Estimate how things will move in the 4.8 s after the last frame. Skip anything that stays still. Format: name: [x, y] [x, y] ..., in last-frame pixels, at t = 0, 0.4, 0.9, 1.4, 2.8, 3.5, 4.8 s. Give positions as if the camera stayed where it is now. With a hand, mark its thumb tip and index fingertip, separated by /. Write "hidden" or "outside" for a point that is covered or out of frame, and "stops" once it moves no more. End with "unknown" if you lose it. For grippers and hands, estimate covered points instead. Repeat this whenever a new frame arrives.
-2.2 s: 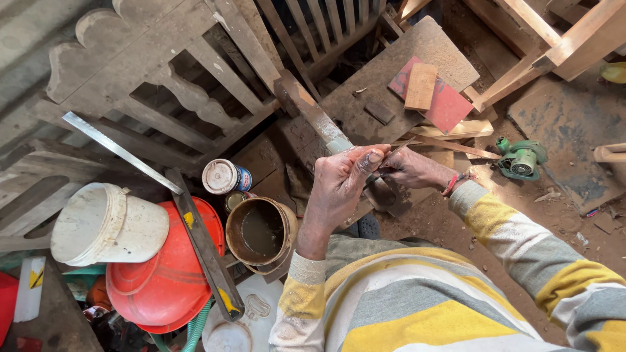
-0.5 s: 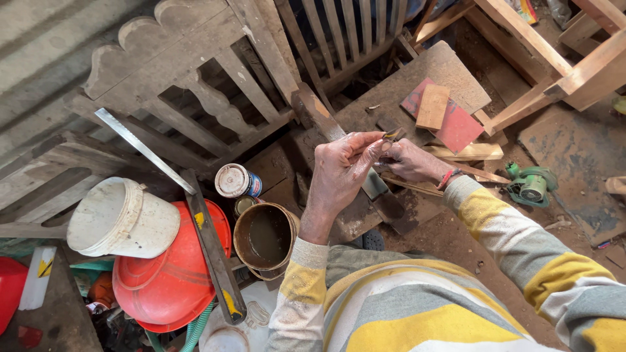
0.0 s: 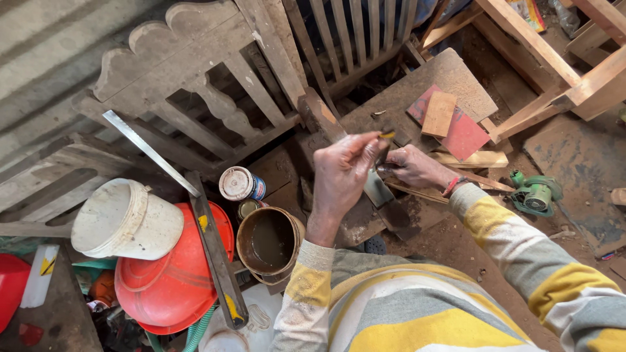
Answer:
long steel blade with yellow paint: [383, 152] [360, 144] [372, 153] [382, 159] [388, 159] [389, 146] [387, 137]
left hand: [377, 141]/[379, 134] [285, 120]/[295, 120] [299, 129]/[295, 115] [304, 128]/[307, 130] [311, 126]/[316, 120] [355, 133]/[358, 132] [360, 128]/[356, 112]
right hand: [382, 170]/[383, 167] [392, 157]/[388, 160] [402, 167]/[386, 156] [407, 163]/[387, 178] [414, 172]/[398, 167] [413, 162]/[404, 147] [411, 157]/[399, 155]

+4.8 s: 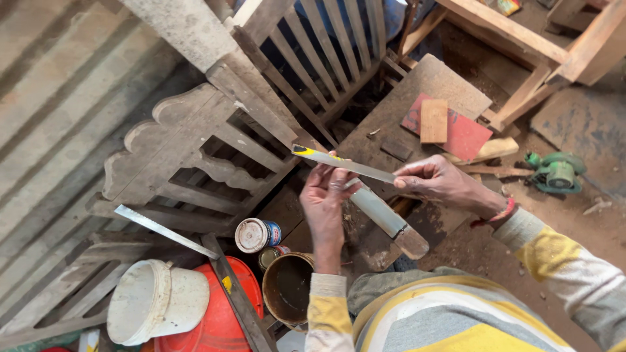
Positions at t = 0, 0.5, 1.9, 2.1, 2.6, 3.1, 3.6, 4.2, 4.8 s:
long steel blade with yellow paint: [372, 172] [368, 187] [356, 166] [320, 199] [300, 259] [294, 233] [354, 187] [441, 186] [420, 193]
grey rectangular sharpening stone: [377, 210] [377, 210] [317, 224] [289, 267] [291, 276] [293, 285] [331, 236] [377, 208] [382, 208]
left hand: [341, 172]/[336, 156] [311, 172]/[311, 174] [316, 212]/[296, 212] [286, 258]/[275, 264] [309, 275]/[301, 282] [287, 273]/[293, 281] [332, 226]/[320, 234] [384, 199]/[356, 203] [390, 199]/[350, 194]
right hand: [400, 186]/[390, 184] [389, 196]/[375, 202] [382, 181]/[376, 187] [346, 207]/[346, 210] [318, 258]/[320, 246] [307, 238]/[321, 230] [376, 203]/[377, 199] [461, 208]/[457, 207] [434, 208]/[431, 204]

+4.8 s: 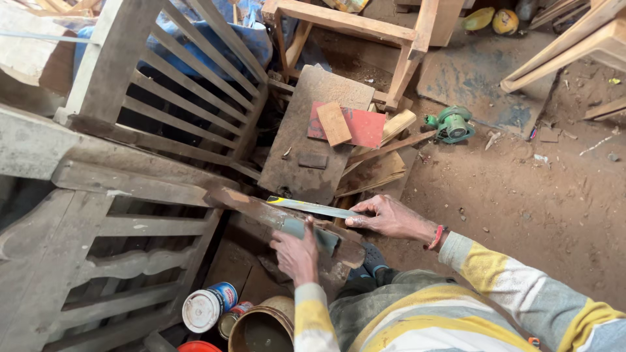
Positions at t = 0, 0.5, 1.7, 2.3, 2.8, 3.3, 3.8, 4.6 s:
long steel blade with yellow paint: [333, 211] [329, 220] [320, 242] [328, 250] [326, 249] [323, 249] [312, 251] [315, 249]
grey rectangular sharpening stone: [310, 235] [314, 240] [306, 262] stops
left hand: [313, 222]/[275, 233] [342, 252]/[301, 235] [278, 250]/[278, 240] [264, 259]/[264, 255] [252, 260]/[258, 258] [250, 251]/[254, 250] [233, 254]/[245, 255] [216, 264]/[241, 253]
right hand: [349, 224]/[348, 216] [345, 231]/[344, 223] [345, 258]/[333, 233] [351, 250]/[338, 261] [349, 249]/[339, 260] [349, 252]/[339, 257] [341, 249]/[344, 256] [339, 246]/[332, 247]

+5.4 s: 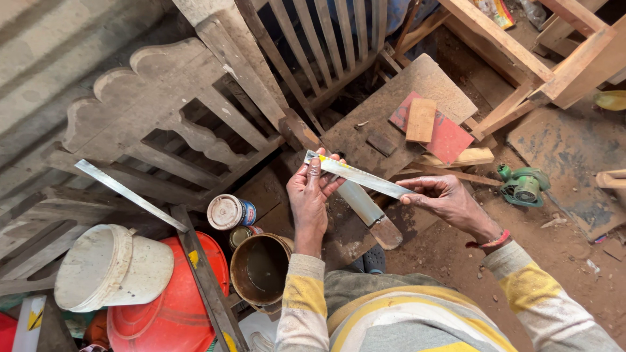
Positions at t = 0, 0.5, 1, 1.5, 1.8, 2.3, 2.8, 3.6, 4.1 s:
long steel blade with yellow paint: [381, 186] [378, 211] [380, 220] [398, 228] [396, 230] [389, 228] [386, 226] [338, 184] [342, 188]
left hand: [314, 160]/[324, 149] [330, 185]/[321, 177] [344, 202]/[329, 191] [351, 205]/[349, 192] [351, 205]/[352, 192] [350, 205]/[354, 196] [349, 198]/[350, 191] [312, 151]/[315, 151] [311, 161]/[314, 153]
right hand: [406, 202]/[398, 185] [405, 228]/[406, 237] [404, 248]/[396, 216] [414, 234]/[400, 228] [410, 241]/[401, 233] [400, 240]/[385, 216] [398, 239]/[380, 214] [356, 201]/[340, 178] [356, 199]/[341, 179]

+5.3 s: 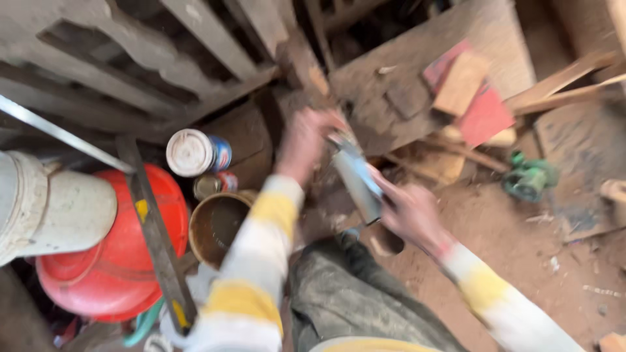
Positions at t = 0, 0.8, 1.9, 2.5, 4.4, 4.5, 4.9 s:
long steel blade with yellow paint: [370, 181] [367, 170] [375, 194] [375, 195] [364, 184] [352, 166] [414, 236]
left hand: [333, 133]/[346, 129] [331, 129]/[342, 122] [325, 146]/[335, 152] [328, 155]/[337, 156] [313, 138]/[326, 131] [308, 122]/[319, 117] [370, 189]/[372, 195]
right hand: [389, 209]/[375, 174] [385, 197]/[371, 164] [402, 228]/[386, 193] [402, 225]/[383, 192] [385, 201]/[366, 174] [372, 185]/[354, 158] [436, 266]/[417, 226]

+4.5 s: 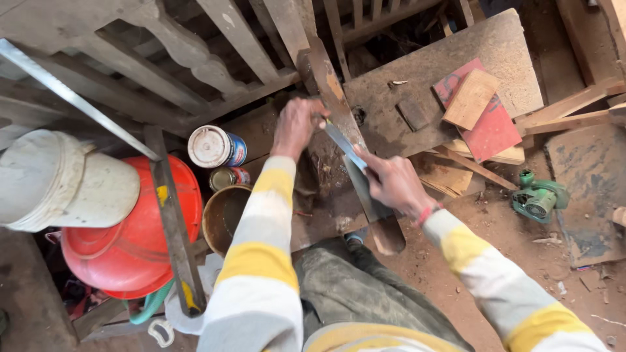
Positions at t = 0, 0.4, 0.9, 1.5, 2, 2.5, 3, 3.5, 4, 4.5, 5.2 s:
long steel blade with yellow paint: [357, 160] [409, 230] [409, 248] [400, 226] [355, 163] [376, 181] [407, 249] [410, 252] [381, 138] [431, 173] [432, 239]
left hand: [320, 117]/[331, 114] [371, 182]/[373, 188] [377, 202]/[383, 205] [357, 168]/[364, 169] [326, 116]/[335, 112] [336, 128]/[348, 128] [370, 210]/[385, 201] [389, 219]/[395, 217] [333, 93]/[317, 54] [433, 157]/[428, 150] [436, 229]/[448, 227]
right hand: [373, 179]/[359, 153] [428, 261]/[413, 219] [433, 278]/[419, 242] [416, 247]/[402, 212] [372, 182]/[361, 154] [388, 198]/[378, 171] [442, 290]/[418, 249] [436, 288]/[423, 253] [391, 162]/[392, 124] [442, 209]/[469, 161] [443, 271]/[453, 236]

